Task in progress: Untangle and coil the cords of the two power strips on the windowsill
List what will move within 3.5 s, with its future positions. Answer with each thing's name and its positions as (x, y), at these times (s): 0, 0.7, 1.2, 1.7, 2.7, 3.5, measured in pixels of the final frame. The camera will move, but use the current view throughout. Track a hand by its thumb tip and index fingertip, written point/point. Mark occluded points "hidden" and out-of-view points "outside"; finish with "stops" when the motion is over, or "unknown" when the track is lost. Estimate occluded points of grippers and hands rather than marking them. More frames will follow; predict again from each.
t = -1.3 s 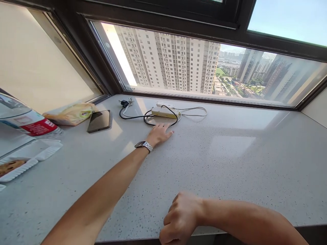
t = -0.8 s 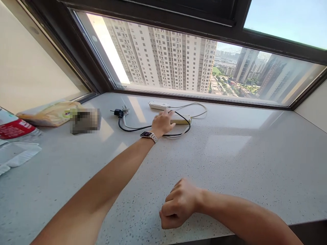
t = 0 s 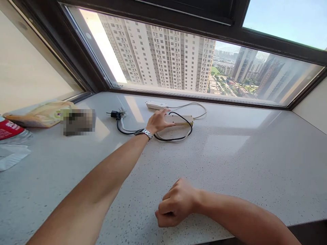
yellowish power strip with black cord: (177, 120) (175, 114) (169, 121) (165, 131) (133, 90) (143, 122)
left hand: (177, 124)/(170, 111) (171, 115)/(163, 115) (165, 124)/(160, 116) (155, 137)/(163, 128) (150, 101)/(135, 90) (155, 122)/(147, 129)
right hand: (159, 213)/(172, 212) (157, 211)/(173, 209) (156, 211)/(173, 208) (163, 190)/(175, 194) (176, 148)/(178, 137) (174, 144)/(181, 139)

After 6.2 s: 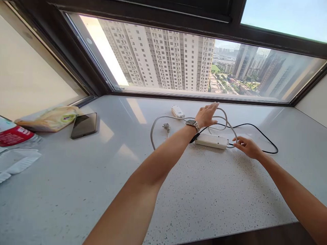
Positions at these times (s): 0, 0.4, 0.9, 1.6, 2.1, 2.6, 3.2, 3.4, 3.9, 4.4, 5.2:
yellowish power strip with black cord: (212, 142) (219, 144) (213, 143) (263, 122) (278, 139) (260, 136) (260, 141) (260, 142) (268, 145) (264, 142) (232, 164)
white power strip with gray cord: (178, 112) (178, 113) (178, 113) (179, 112) (165, 102) (163, 102) (163, 102) (157, 101) (159, 98) stops
left hand: (217, 121)/(220, 107) (211, 135)/(196, 133) (221, 138)/(201, 137) (204, 158)/(192, 157) (178, 125)/(171, 127) (177, 140)/(175, 141) (171, 139)/(169, 141) (176, 131)/(174, 134) (190, 143)/(191, 154) (175, 144)/(174, 145) (206, 152)/(200, 157)
right hand: (233, 144)/(232, 142) (242, 140)/(242, 144) (239, 137)/(237, 140) (290, 115)/(287, 121) (299, 145)/(299, 148) (240, 145)/(241, 139) (211, 113)/(211, 120) (223, 123)/(226, 131) (198, 166)/(206, 172) (198, 164)/(202, 168) (202, 157)/(201, 163)

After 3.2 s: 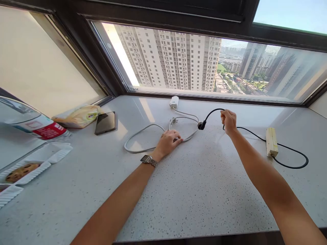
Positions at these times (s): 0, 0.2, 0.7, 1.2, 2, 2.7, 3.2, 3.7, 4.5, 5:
yellowish power strip with black cord: (272, 142) (272, 142) (282, 146) (278, 143) (244, 162) (227, 157) (230, 133) (223, 139) (235, 132) (236, 127)
left hand: (181, 137)/(179, 139) (186, 130)/(184, 132) (200, 141)/(201, 153) (186, 142)/(185, 143) (217, 150)/(211, 156) (182, 129)/(181, 142) (184, 132)/(182, 144) (180, 116)/(178, 132) (215, 149)/(206, 161) (142, 100)/(147, 116)
right hand: (220, 112)/(220, 120) (233, 123)/(236, 130) (208, 164)/(216, 170) (207, 162)/(211, 166) (212, 155)/(211, 161) (227, 150)/(227, 151) (218, 155)/(221, 147) (210, 156)/(206, 150) (234, 147)/(234, 147) (221, 159)/(227, 171)

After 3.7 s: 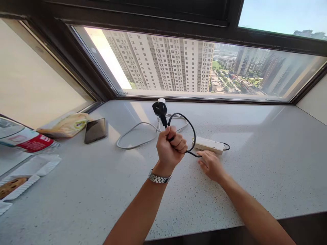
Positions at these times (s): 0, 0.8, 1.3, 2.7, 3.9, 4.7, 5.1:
yellowish power strip with black cord: (208, 146) (221, 141) (220, 137) (221, 143) (264, 134) (277, 134) (277, 134)
left hand: (169, 125)/(167, 140) (203, 155)/(196, 166) (130, 111)/(135, 127) (219, 163)/(221, 155) (214, 162)/(217, 162) (182, 143)/(182, 138) (157, 139)/(155, 139)
right hand: (201, 159)/(197, 153) (221, 151)/(221, 151) (210, 162)/(217, 173) (224, 144)/(220, 145) (258, 142)/(255, 138) (238, 145)/(239, 137) (199, 157)/(210, 165)

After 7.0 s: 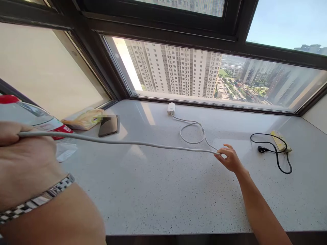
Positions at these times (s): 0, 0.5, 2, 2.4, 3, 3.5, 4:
white power strip with gray cord: (171, 108) (173, 111) (180, 126) (176, 126) (181, 127) (182, 126) (184, 128)
right hand: (215, 154)/(218, 159) (224, 148)/(224, 160) (179, 157)/(173, 157) (196, 154)/(200, 160) (213, 147)/(206, 154) (217, 146)/(212, 153) (222, 142)/(221, 151)

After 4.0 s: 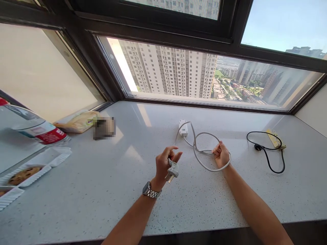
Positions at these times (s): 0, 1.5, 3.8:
white power strip with gray cord: (183, 128) (185, 130) (185, 143)
left hand: (181, 152)/(177, 151) (197, 146)/(192, 138) (72, 103)/(73, 117)
right hand: (220, 141)/(219, 150) (218, 141)/(221, 153) (214, 150)/(223, 155)

